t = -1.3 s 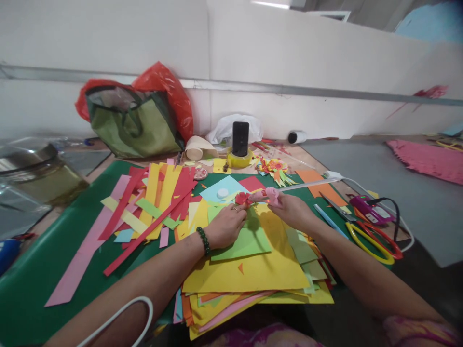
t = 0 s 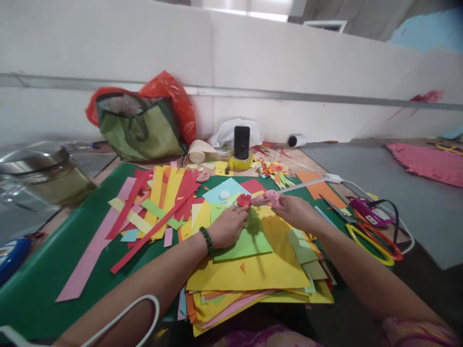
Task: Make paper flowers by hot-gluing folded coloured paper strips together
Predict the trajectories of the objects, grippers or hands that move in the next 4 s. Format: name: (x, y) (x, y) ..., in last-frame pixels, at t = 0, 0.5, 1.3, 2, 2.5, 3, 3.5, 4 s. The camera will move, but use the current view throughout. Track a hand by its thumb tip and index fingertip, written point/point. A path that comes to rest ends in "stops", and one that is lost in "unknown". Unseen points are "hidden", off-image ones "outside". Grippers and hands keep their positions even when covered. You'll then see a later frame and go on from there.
pink hot glue gun: (272, 199) (310, 176) (309, 190) stops
left hand: (246, 221)/(245, 227) (245, 219)/(244, 227) (246, 212)/(246, 218) stops
right hand: (273, 205)/(273, 209) (296, 179)/(295, 192) (262, 207)/(262, 199) (249, 198)/(248, 189) (248, 198)/(247, 190) (248, 192)/(249, 191) (248, 201)/(249, 182) (247, 199)/(249, 177)

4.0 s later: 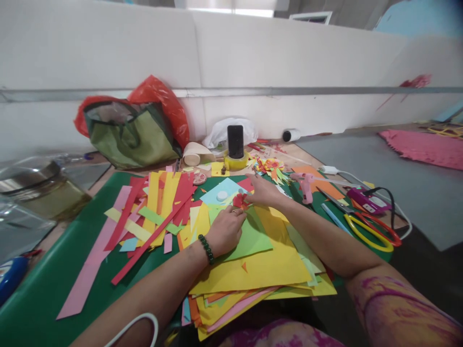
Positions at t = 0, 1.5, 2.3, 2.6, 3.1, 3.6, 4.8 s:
left hand: (239, 223)/(247, 220) (239, 224)/(246, 222) (235, 225)/(242, 227) (232, 220)/(243, 213) (242, 222)/(244, 222) (250, 240)/(245, 241) (253, 255)/(245, 257)
right hand: (245, 198)/(246, 175) (243, 193)/(246, 171) (246, 185)/(245, 186) (252, 178)/(246, 173) (251, 161)/(252, 153) (226, 149)/(245, 134) (232, 144)/(237, 139)

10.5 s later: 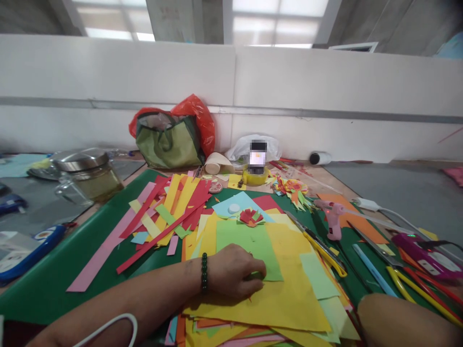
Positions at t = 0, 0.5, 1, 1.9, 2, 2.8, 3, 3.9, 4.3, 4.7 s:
left hand: (259, 283)/(260, 280) (259, 284)/(261, 279) (257, 284)/(263, 280) (257, 284)/(262, 279) (256, 284)/(262, 279) (256, 285)/(262, 279) (256, 285)/(262, 278) (231, 211)/(232, 214) (223, 215)/(225, 217) (205, 186)/(208, 184)

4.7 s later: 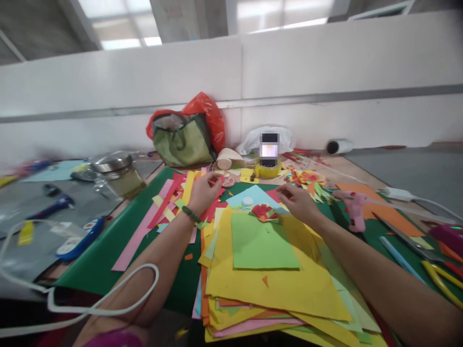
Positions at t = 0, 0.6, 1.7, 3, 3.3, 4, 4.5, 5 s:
short pale green paper strip: hidden hidden (167, 174) (275, 188) (277, 187) (256, 208) (256, 216) (254, 208)
left hand: (216, 180)/(219, 179) (173, 176)/(174, 180) (158, 167)/(161, 167) (209, 186)/(207, 193) (219, 184)/(218, 182) (260, 207)/(255, 214) (263, 211)/(255, 224) (261, 205)/(253, 214)
right hand: (276, 194)/(274, 194) (276, 198)/(272, 197) (274, 198)/(270, 197) (276, 191)/(278, 187) (277, 190)/(280, 181) (258, 212)/(256, 196) (262, 205)/(264, 195) (267, 203)/(264, 201)

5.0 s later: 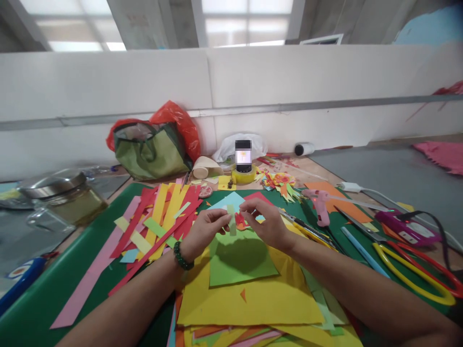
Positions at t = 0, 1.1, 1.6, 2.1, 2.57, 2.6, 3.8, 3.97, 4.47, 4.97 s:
short pale green paper strip: (231, 219) (213, 204) hidden hidden hidden hidden hidden hidden hidden hidden
left hand: (237, 216)/(231, 225) (220, 200)/(216, 208) (181, 194)/(183, 190) (176, 209)/(178, 208) (186, 187)/(184, 189) (187, 184)/(185, 186) (193, 181)/(191, 181) (192, 183)/(190, 183) (188, 181)/(188, 184) (198, 180)/(194, 181)
right hand: (244, 213)/(240, 211) (240, 225)/(233, 228) (251, 206)/(246, 206) (249, 211)/(244, 213) (250, 211)/(244, 213) (250, 211)/(244, 213) (257, 200)/(251, 202) (255, 202)/(257, 207) (252, 204)/(265, 220) (255, 206)/(266, 214)

